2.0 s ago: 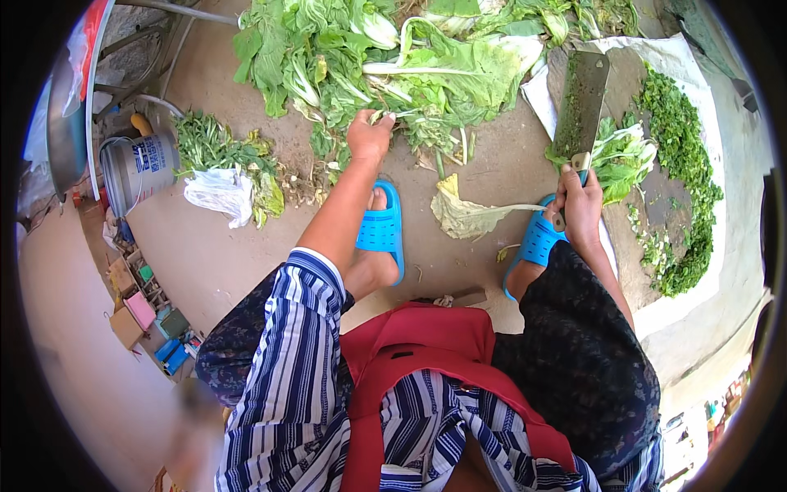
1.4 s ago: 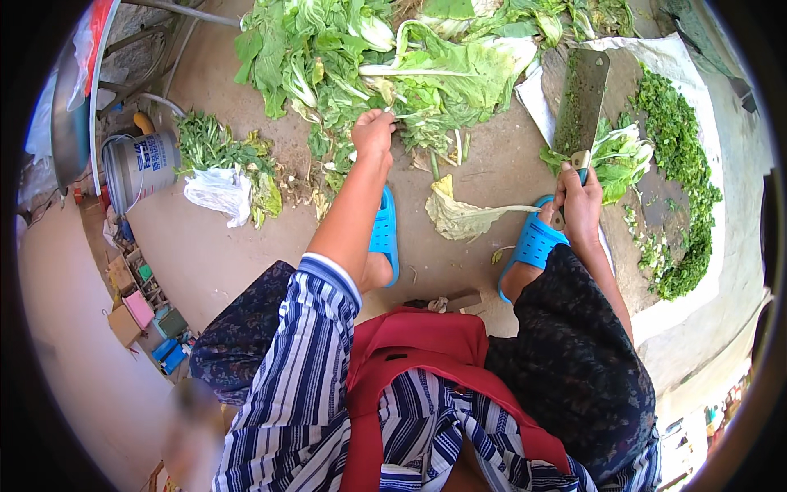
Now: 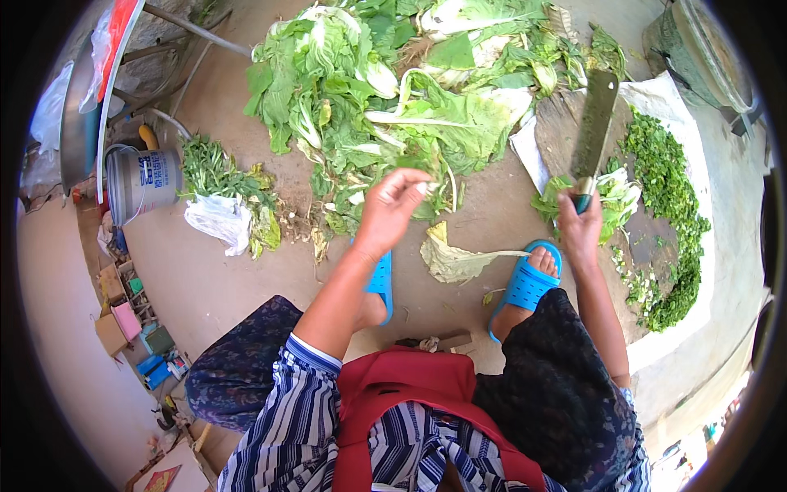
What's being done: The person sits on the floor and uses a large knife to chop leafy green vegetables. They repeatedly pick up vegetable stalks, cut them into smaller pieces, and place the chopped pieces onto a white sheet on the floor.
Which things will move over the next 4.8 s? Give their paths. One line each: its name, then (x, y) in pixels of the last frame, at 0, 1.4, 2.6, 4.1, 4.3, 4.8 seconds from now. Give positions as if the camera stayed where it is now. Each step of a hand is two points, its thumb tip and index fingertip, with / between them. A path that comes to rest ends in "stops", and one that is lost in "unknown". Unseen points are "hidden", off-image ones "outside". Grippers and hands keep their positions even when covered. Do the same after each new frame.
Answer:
cleaver with teal handle: (594, 130) (583, 110) (569, 122) (543, 126) (558, 127) (676, 216)
small bunch of leafy sprigs: (416, 189) (511, 180) (542, 148) (519, 154) (529, 156) (619, 193)
left hand: (424, 187)/(428, 179) (401, 204)/(387, 185) (542, 147)/(533, 149) (525, 153)/(516, 152) (529, 152)/(524, 151) (616, 202)/(618, 176)
right hand: (561, 195)/(569, 192) (525, 179)/(542, 175) (562, 182)/(570, 181) (541, 182)/(551, 184) (553, 184)/(560, 187) (637, 244)/(633, 249)

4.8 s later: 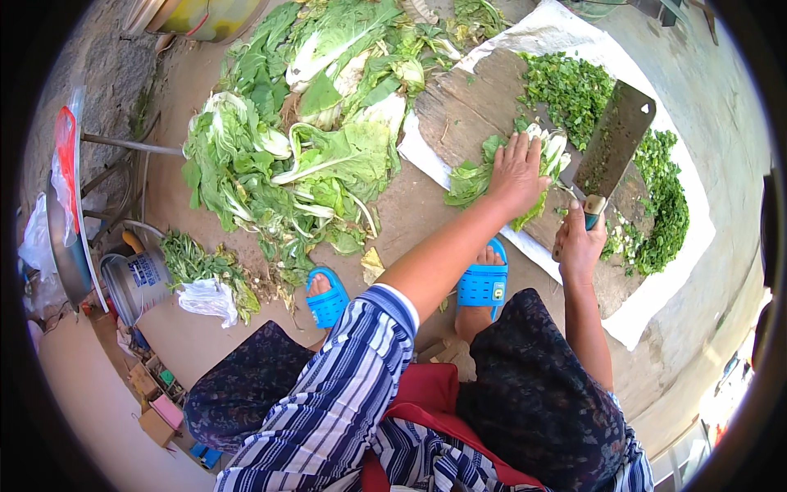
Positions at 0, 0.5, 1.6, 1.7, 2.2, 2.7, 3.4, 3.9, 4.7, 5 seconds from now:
cleaver with teal handle: (611, 148) (575, 145) (453, 152) (446, 153) (403, 139) (375, 145) (361, 192) (408, 160) (449, 120) (446, 120)
small bunch of leafy sprigs: (531, 154) (506, 163) hidden hidden hidden hidden hidden hidden hidden hidden
bok choy with yellowish outer leaves: hidden hidden (212, 186) (217, 190) (261, 216) (351, 261) (301, 247) (322, 238) (428, 148) (425, 147)
left hand: (539, 162)/(529, 134) (414, 99)/(413, 103) (196, 205)/(190, 205) (195, 201)/(191, 201) (224, 234)/(225, 225) (281, 283)/(288, 260) (218, 278)/(226, 251) (289, 215)/(290, 209) (443, 149)/(426, 141) (436, 150)/(425, 145)
right hand: (573, 199)/(573, 205) (542, 208)/(544, 213) (454, 224)/(459, 228) (447, 225)/(453, 228) (401, 217)/(414, 213) (374, 217)/(378, 201) (383, 260)/(380, 242) (417, 238)/(425, 229) (463, 180)/(476, 180) (463, 177)/(476, 173)

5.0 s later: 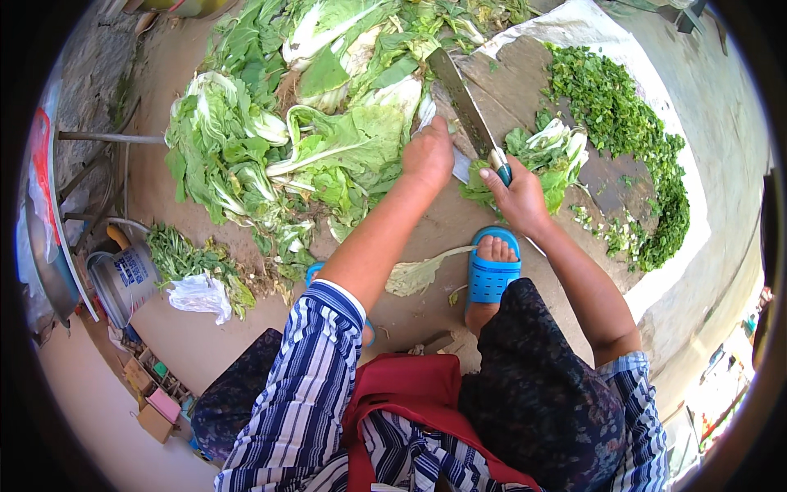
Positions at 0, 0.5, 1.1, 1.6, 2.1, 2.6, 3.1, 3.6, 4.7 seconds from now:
cleaver with teal handle: (465, 108) (451, 102) (459, 116) (452, 108) (507, 111) (649, 160) (603, 142) (553, 133) (469, 98)
bok choy with yellowish outer leaves: (433, 133) (429, 129) (431, 137) (434, 139) (451, 201) (559, 176) (536, 187) stops
left hand: (448, 138)/(437, 132) (445, 136)/(440, 130) (447, 132)/(434, 125) (446, 133)/(436, 124) (445, 148)/(428, 141) (563, 171)/(557, 128) (467, 107)/(451, 103) (383, 184)/(380, 167) (452, 120)/(449, 123)
right hand: (482, 171)/(494, 167) (467, 163)/(480, 163) (466, 181)/(481, 185) (457, 172)/(472, 171) (493, 179)/(500, 189) (601, 203)/(598, 217) (561, 207)/(559, 214) (520, 210)/(523, 218) (474, 168)/(485, 171)

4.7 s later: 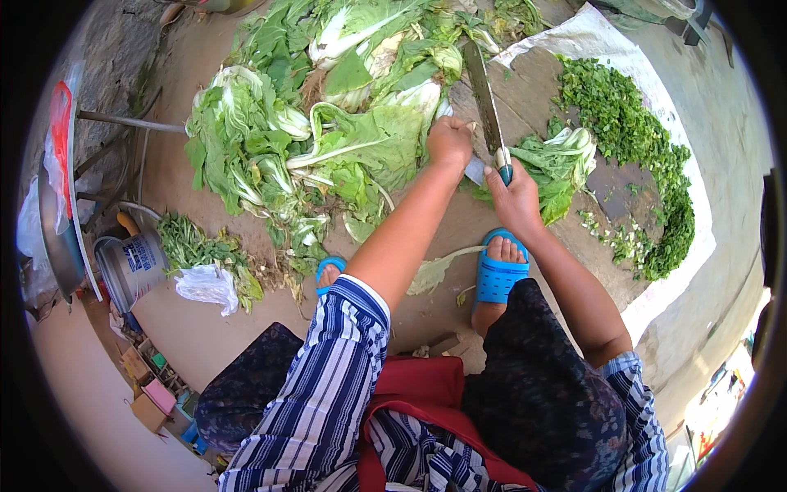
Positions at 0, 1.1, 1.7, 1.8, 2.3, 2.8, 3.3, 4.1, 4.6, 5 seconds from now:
cleaver with teal handle: (484, 103) (631, 116) (628, 143) (624, 143) (568, 129) (502, 133) (487, 138) (484, 153) (483, 158) (486, 162)
small pale-stemmed green stalk: (457, 127) (542, 121) (545, 157) (545, 157) hidden hidden hidden hidden hidden hidden
large long-stemmed bok choy: (342, 149) (342, 149) (342, 149) (342, 149) (348, 147) (320, 137) (274, 121) stops
left hand: (468, 125)/(465, 128) (548, 122)/(547, 110) (494, 103)/(486, 94) (488, 94)/(479, 90) (320, 144)/(312, 128) (279, 162)/(278, 158) (293, 167)/(299, 168) (319, 161)/(323, 157) (320, 158)/(321, 156) (320, 155)/(321, 149)
right hand: (487, 170)/(497, 173) (591, 169)/(589, 181) (591, 198)/(589, 209) (585, 198)/(584, 211) (541, 198)/(541, 207) (489, 206)/(493, 213) (476, 210)/(482, 217) (480, 224)/(485, 230) (480, 228)/(485, 234) (482, 231)/(486, 237)

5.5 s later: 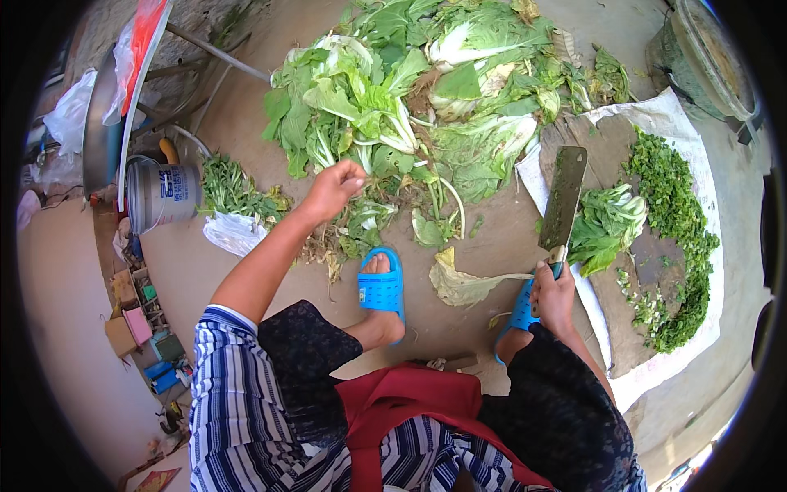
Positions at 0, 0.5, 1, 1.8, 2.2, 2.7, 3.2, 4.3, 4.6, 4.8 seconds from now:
cleaver with teal handle: (563, 202) (558, 202) (557, 201) (570, 165) (561, 158) (559, 159) (567, 146) (683, 212) (675, 200) (670, 204)
large long-stemmed bok choy: (374, 106) (370, 101) (347, 122) (454, 192) (465, 190) (462, 190) (474, 203) (614, 218) stops
left hand: (357, 192)/(359, 188) (399, 149)/(415, 129) (392, 148)/(376, 126) (531, 190)/(516, 176) (542, 186)/(532, 169) (540, 183)/(531, 170) (535, 211)/(524, 194) (502, 181)/(511, 175) (521, 150)/(534, 143) (576, 127)/(589, 123)
right hand: (540, 261)/(542, 269) (539, 264)/(541, 270) (538, 262)/(541, 269) (561, 232)/(564, 234) (563, 213)/(570, 218) (562, 214)/(568, 219) (563, 206)/(567, 211) (644, 254)/(638, 264) (639, 247)/(633, 254) (634, 255)/(630, 260)

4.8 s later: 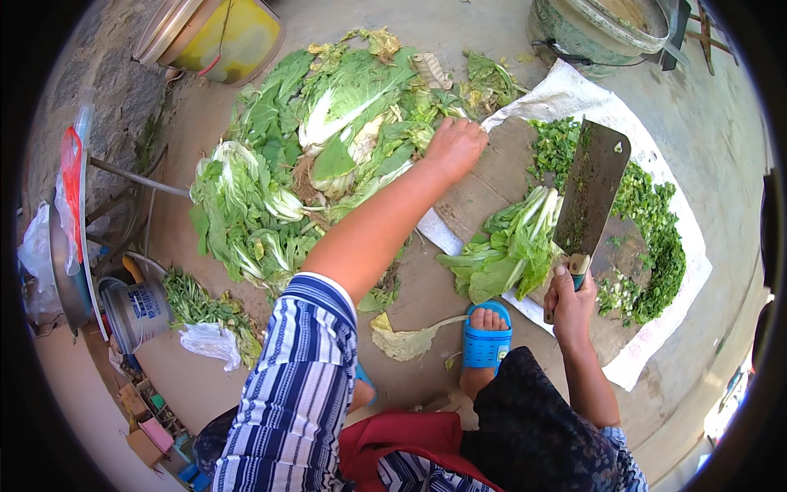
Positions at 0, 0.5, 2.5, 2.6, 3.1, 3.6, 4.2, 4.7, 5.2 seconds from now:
cleaver with teal handle: (590, 193) (596, 196) (425, 215) (427, 212) (458, 189) (453, 183) (489, 180) (580, 206) (585, 225)
small wilted bok choy: hidden hidden (412, 235) (414, 233) (433, 214) (433, 215) (417, 268) (448, 261) (440, 276)
left hand: (466, 151)/(479, 140) (434, 109)/(441, 105) (425, 245)/(409, 232) (427, 242)/(412, 229) (446, 218)/(441, 207) (447, 219)/(442, 211) (407, 239)/(423, 228) (453, 241)/(454, 225) (439, 255)/(448, 241)
right hand: (562, 266)/(561, 270) (566, 265)/(566, 270) (447, 277)/(460, 272) (449, 274)/(462, 270) (471, 244)/(483, 247) (466, 237)/(478, 245) (485, 250)/(490, 259) (554, 267)/(555, 275) (557, 274)/(571, 260)

